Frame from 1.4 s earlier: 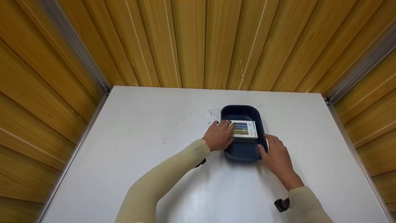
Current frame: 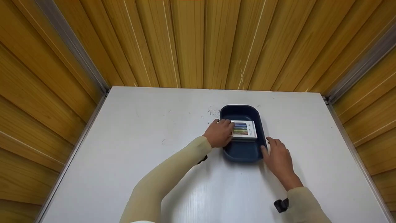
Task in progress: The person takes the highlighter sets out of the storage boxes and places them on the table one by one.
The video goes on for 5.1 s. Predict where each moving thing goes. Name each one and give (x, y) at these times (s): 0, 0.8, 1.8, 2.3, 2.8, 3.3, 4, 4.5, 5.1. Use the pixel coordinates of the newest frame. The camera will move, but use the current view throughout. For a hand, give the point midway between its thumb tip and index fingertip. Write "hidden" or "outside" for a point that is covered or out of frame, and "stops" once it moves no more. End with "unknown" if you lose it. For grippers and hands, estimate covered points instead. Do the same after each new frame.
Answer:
right hand: (268, 144) (269, 145) (268, 145) (268, 145) (265, 144) (262, 146) stops

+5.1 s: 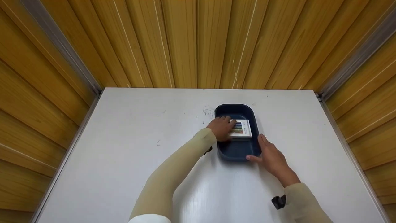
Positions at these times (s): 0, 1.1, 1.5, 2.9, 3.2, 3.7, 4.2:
white highlighter set box: (236, 128) (236, 128) (235, 127) (233, 124) (231, 123) (228, 122) (222, 121)
left hand: (237, 132) (238, 131) (236, 131) (234, 127) (232, 125) (228, 125) (224, 124)
right hand: (257, 148) (259, 146) (263, 144) stops

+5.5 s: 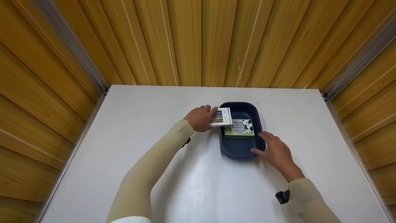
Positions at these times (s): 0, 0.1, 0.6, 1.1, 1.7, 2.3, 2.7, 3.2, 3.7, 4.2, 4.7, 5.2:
white highlighter set box: (216, 117) (215, 117) (212, 117) (210, 118) (208, 119) (205, 119) (203, 118) (202, 120) (203, 122) stops
left hand: (218, 120) (218, 120) (215, 120) (213, 121) (211, 122) (208, 122) (206, 121) (205, 122) (205, 124) (205, 126) (206, 125) (211, 128)

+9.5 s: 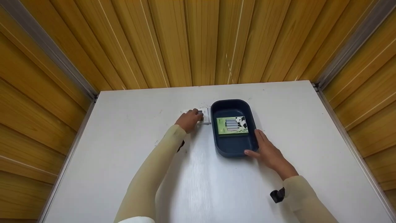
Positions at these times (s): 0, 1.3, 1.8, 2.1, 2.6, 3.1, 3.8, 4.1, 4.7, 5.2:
left hand: (203, 121) (219, 116) (225, 118) (227, 119) (229, 122) (229, 125) (232, 126) stops

